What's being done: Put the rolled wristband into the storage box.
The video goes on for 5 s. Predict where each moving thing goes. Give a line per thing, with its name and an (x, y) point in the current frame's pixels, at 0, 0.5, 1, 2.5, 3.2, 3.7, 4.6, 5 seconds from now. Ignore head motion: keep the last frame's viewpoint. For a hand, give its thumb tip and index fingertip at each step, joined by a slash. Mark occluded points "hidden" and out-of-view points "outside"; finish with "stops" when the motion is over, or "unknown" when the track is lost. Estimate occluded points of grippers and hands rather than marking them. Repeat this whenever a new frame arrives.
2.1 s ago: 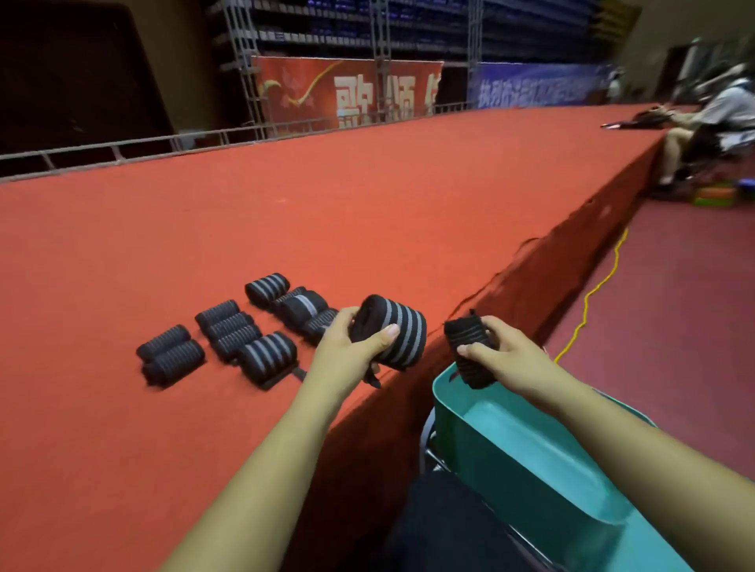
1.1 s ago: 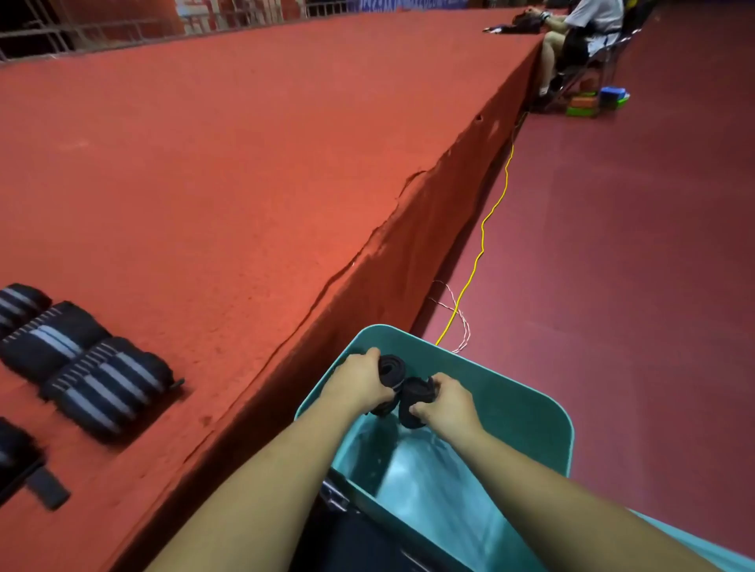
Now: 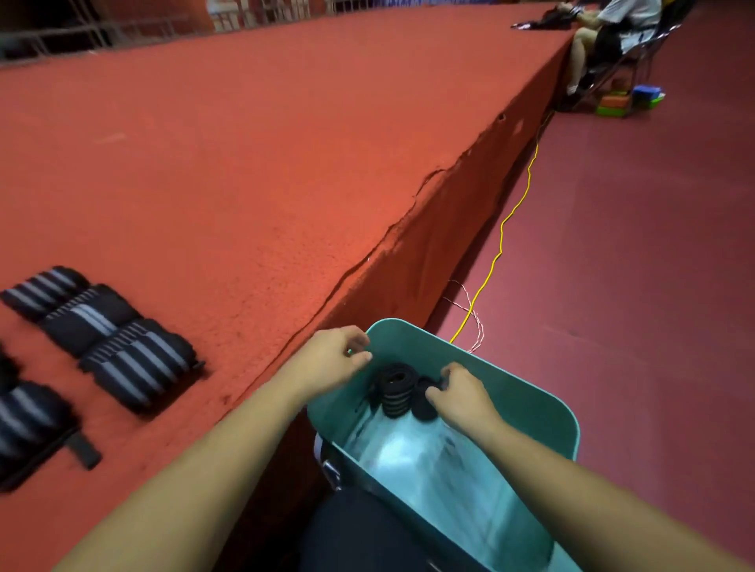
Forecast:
black wristband roll with wide grey stripes: (146, 369) (146, 369) (147, 356) (432, 414) (409, 423) (409, 429) hidden hidden
black pinstriped wristband roll: (117, 344) (117, 344) (117, 344) (349, 386) (378, 401) (373, 407) hidden hidden
black wristband roll with wide grey stripes: (26, 427) (26, 427) (26, 427) (26, 427) (26, 427) (26, 427) (26, 427) (49, 416)
left hand: (368, 354)/(368, 345) (101, 361)/(100, 358) (125, 359)/(114, 352) (360, 391)/(354, 369) (380, 413)/(382, 385) (377, 412)/(375, 385) outside (19, 433)/outside
right hand: (434, 392)/(440, 385) (174, 344)/(191, 354) (129, 348)/(136, 343) (423, 424)/(446, 397) (414, 439)/(420, 408) (415, 444)/(420, 402) (119, 359)/(149, 336) (67, 321)/(134, 318)

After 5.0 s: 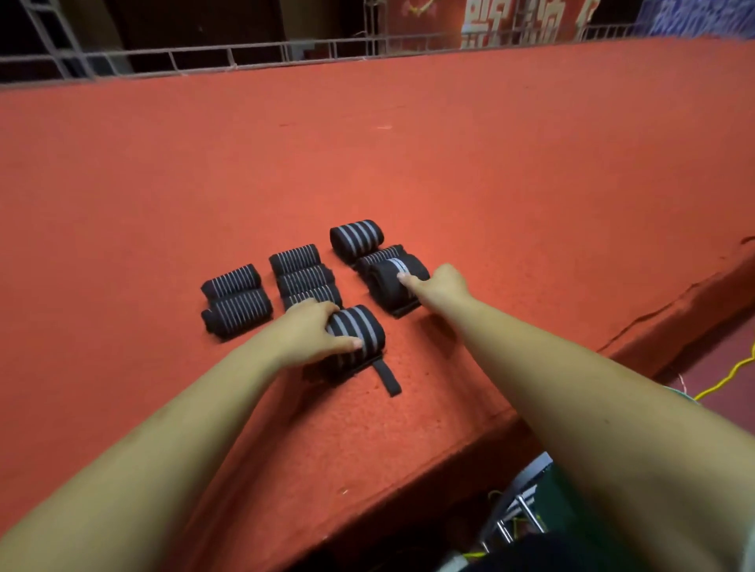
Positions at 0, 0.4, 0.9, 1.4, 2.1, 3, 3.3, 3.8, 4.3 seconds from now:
black wristband roll with wide grey stripes: (354, 335) (346, 338) (452, 328) (695, 481) (604, 495) hidden hidden hidden hidden
black wristband roll with central grey stripe: (399, 280) (384, 284) (589, 340) outside (677, 554) outside stops
black pinstriped wristband roll: (314, 297) (314, 297) (314, 297) (314, 297) (314, 297) (314, 297) (318, 299) (325, 303) (361, 300)
black pinstriped wristband roll: (379, 258) (379, 258) (379, 258) (379, 258) (379, 258) (379, 258) (379, 258) (376, 269) (442, 266)
left hand: (360, 341)/(336, 313) (356, 353)/(334, 330) (476, 349)/(457, 302) (715, 514)/(711, 452) (592, 505)/(621, 477) (575, 369)/(580, 360) (362, 307)/(361, 302) (328, 307)/(316, 285) (378, 302)/(363, 282)
right hand: (399, 269)/(429, 284) (374, 288)/(390, 283) (578, 351)/(590, 334) outside (662, 571)/(680, 550) (683, 437)/(696, 428) (513, 318)/(523, 306) (398, 270)/(382, 252) (437, 273)/(449, 263)

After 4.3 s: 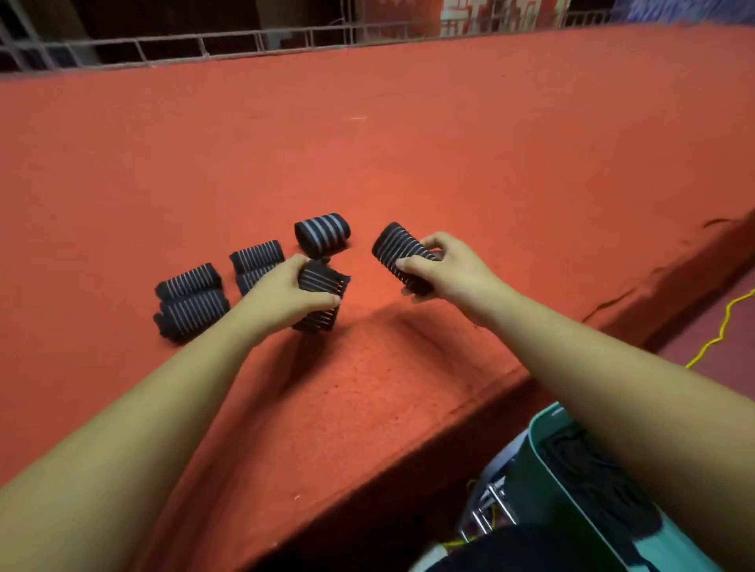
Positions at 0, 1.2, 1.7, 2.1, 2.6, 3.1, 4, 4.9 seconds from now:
black pinstriped wristband roll: (320, 295) (716, 508) (676, 503) (674, 503) (674, 503) (674, 503) (674, 503) hidden
black pinstriped wristband roll: (405, 257) (743, 539) (695, 533) (692, 534) (692, 534) (692, 534) (692, 534) hidden
black pinstriped wristband roll: (192, 315) (192, 315) (192, 315) (192, 315) (192, 315) (211, 309) (501, 331) (719, 544)
black pinstriped wristband roll: (257, 278) (257, 278) (257, 278) (257, 278) (257, 278) (260, 282) (661, 379) outside
left hand: (339, 297)/(324, 276) (723, 532)/(730, 491) (671, 501)/(679, 481) (640, 395)/(643, 386) (297, 290)/(295, 280) (206, 321)/(191, 304) (527, 362)/(509, 320) outside/(726, 530)
right hand: (399, 265)/(413, 254) outside (731, 557)/(754, 542) (745, 467)/outside (450, 291)/(458, 278) (281, 292)/(272, 264) (643, 389)/(664, 361) outside

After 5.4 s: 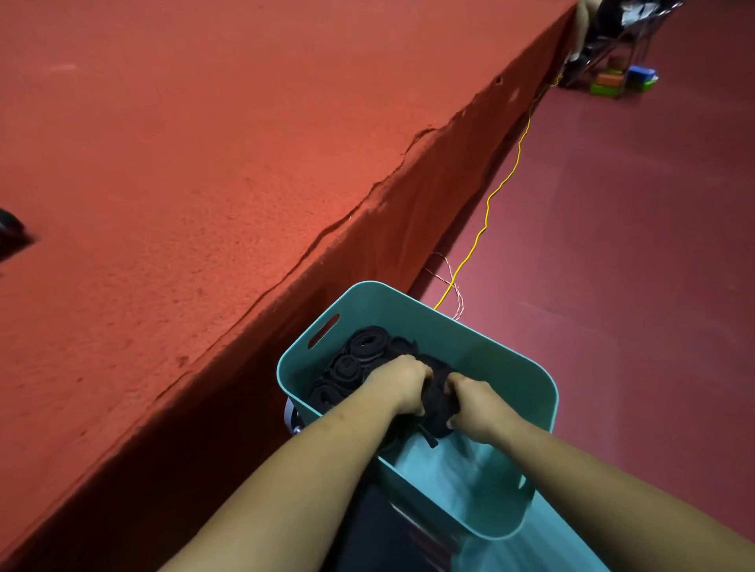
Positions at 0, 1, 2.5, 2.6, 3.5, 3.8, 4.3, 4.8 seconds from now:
black pinstriped wristband roll: (447, 406) hidden hidden hidden hidden hidden hidden (449, 422)
black pinstriped wristband roll: outside outside hidden outside (412, 434) (420, 433) (419, 425) (415, 444)
black pinstriped wristband roll: outside outside (97, 275) (180, 283) (453, 443) (447, 440) (436, 437) (441, 450)
left hand: (421, 410)/(427, 381) outside unknown
right hand: (452, 422)/(453, 398) (169, 277)/(183, 248) (87, 298)/(105, 256) (175, 302)/(197, 262) (461, 447)/(462, 418) (447, 454)/(450, 416) (433, 456)/(445, 419) (434, 380)/(450, 385)

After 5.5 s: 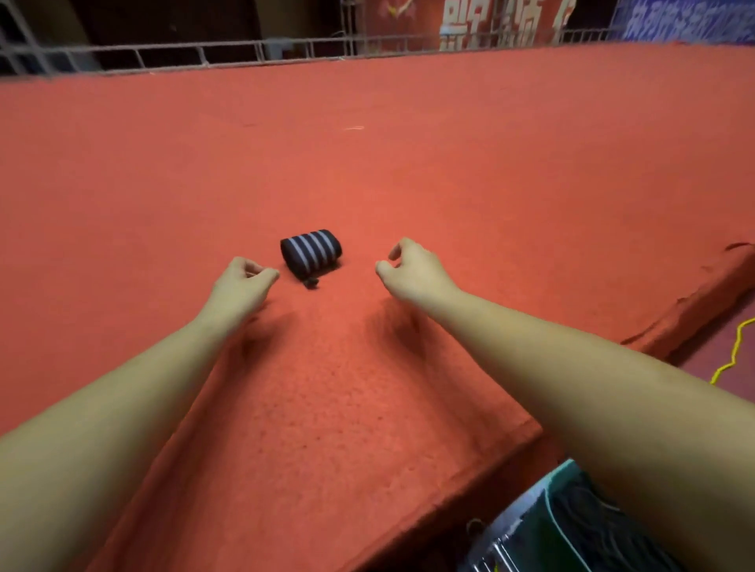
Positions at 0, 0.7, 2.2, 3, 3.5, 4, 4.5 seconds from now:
black wristband roll with wide grey stripes: (311, 254) (314, 244) outside outside outside outside outside
left hand: (275, 269)/(265, 273) (312, 230)/(298, 228) outside outside outside outside outside
right hand: (380, 262)/(393, 261) (328, 221)/(333, 245) outside outside outside unknown

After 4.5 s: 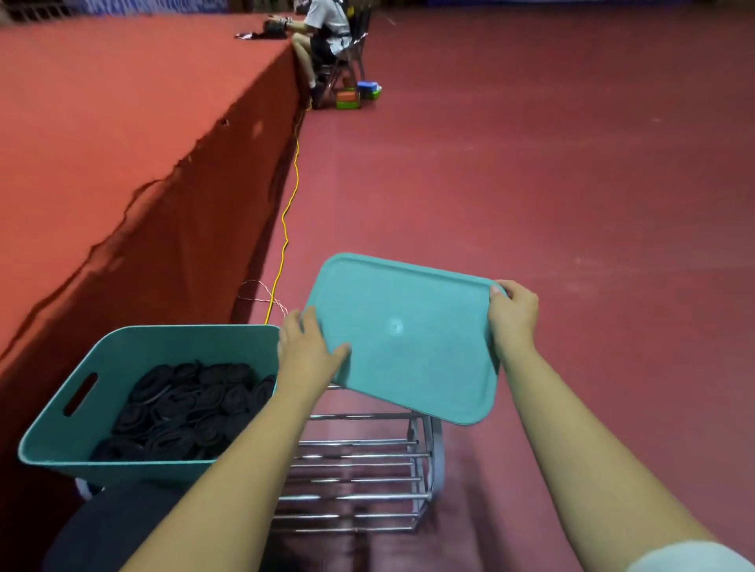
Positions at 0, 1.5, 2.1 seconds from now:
teal plastic box lid: (401, 336) (182, 391) (180, 399)
left hand: (346, 347)/(309, 312) (108, 401)/(46, 408) (112, 408)/(45, 406)
right hand: (493, 295)/(483, 293) (257, 337)/(276, 326) (240, 353)/(255, 322)

